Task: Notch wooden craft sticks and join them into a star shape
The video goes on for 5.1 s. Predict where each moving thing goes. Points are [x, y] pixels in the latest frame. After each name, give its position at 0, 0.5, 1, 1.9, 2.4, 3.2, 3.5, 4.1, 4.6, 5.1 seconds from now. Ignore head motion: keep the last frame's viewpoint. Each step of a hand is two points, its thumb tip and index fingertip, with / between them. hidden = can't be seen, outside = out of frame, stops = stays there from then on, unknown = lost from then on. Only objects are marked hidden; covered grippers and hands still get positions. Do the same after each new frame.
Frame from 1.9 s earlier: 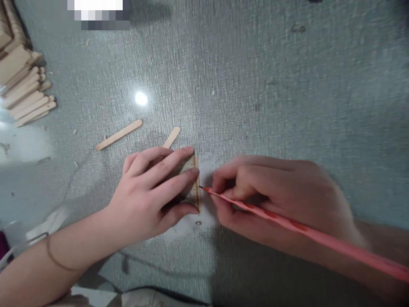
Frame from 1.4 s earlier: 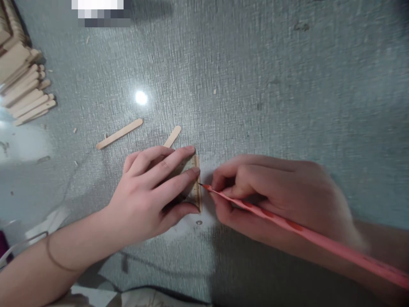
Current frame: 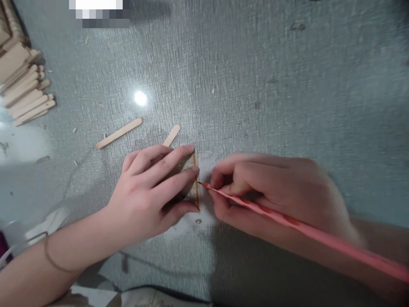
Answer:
pink pencil: [304, 228] [306, 228] [306, 230] [317, 236] [309, 280] [326, 299] [320, 294] [298, 277] [315, 275] [275, 247]
clear triangular ruler: [188, 184] [188, 185] [187, 184] [186, 187] [182, 201] [179, 205] [175, 209] [169, 221] [195, 208] [192, 200]
wooden craft stick: [166, 144] [166, 144] [166, 144] [166, 144] [166, 144] [159, 148] [157, 150] stops
left hand: [199, 206]/[194, 174] [200, 206]/[195, 174] [199, 204]/[194, 174] [198, 211]/[194, 173] [198, 220]/[186, 182] [176, 226]/[165, 195] [171, 218]/[172, 200] [157, 215]/[157, 215] [199, 217]/[193, 200] [201, 218]/[199, 185]
right hand: [215, 183]/[234, 203] [218, 184]/[237, 203] [218, 186]/[237, 204] [229, 184]/[235, 203] [225, 189]/[207, 202] [225, 186]/[207, 196] [223, 186]/[207, 197] [220, 194]/[204, 203] [215, 190]/[207, 196] [208, 193]/[208, 197]

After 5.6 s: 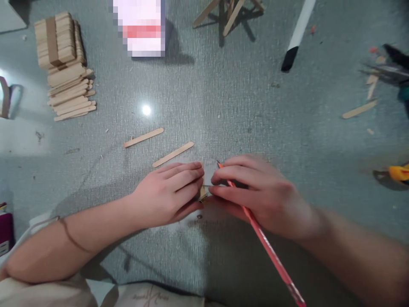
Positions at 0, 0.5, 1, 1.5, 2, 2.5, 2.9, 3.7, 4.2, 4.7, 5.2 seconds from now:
pink pencil: [262, 237] [265, 227] [263, 228] [262, 229] [263, 229] stops
left hand: [203, 203]/[204, 186] [200, 211]/[197, 194] [199, 214]/[196, 194] [199, 213]/[197, 195] [199, 213]/[196, 196] [198, 213]/[196, 195] [200, 211]/[198, 195] [199, 207]/[199, 196] [199, 206]/[200, 194] stops
right hand: [215, 192]/[216, 198] [221, 187]/[219, 197] [219, 188]/[217, 197] [220, 187]/[218, 200] [219, 187]/[219, 199] [219, 189]/[217, 195] [220, 188]/[219, 198] [220, 186]/[218, 197] [221, 186]/[219, 197] [222, 187]/[221, 201] [217, 191]/[219, 198]

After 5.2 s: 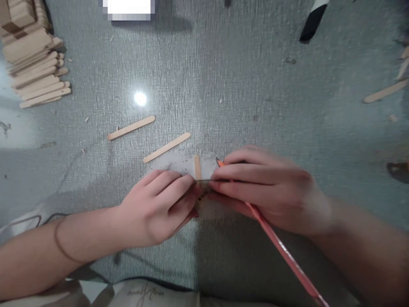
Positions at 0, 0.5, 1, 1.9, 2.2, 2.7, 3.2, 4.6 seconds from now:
pink pencil: [270, 232] [319, 193] [309, 205] stops
right hand: [215, 190]/[217, 197] [223, 173]/[231, 187] [220, 189]/[237, 196] [220, 187]/[242, 197] [218, 187]/[239, 195] [220, 187]/[241, 198] stops

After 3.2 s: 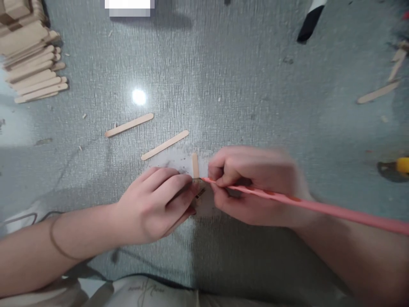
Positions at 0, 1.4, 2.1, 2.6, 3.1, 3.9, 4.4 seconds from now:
pink pencil: [304, 204] [302, 204] [300, 202] [298, 199] [299, 202] [297, 206] [297, 214]
left hand: [192, 204]/[196, 188] [194, 202]/[197, 191] [193, 203]/[195, 189] [193, 203]/[195, 189] [193, 202]/[196, 189] [193, 209]/[195, 198] [192, 210]/[194, 196]
right hand: [220, 185]/[237, 194] [216, 185]/[238, 195] [217, 184]/[237, 194] [219, 182]/[238, 193] [218, 183]/[241, 193] [220, 187]/[233, 199] [218, 191]/[231, 200]

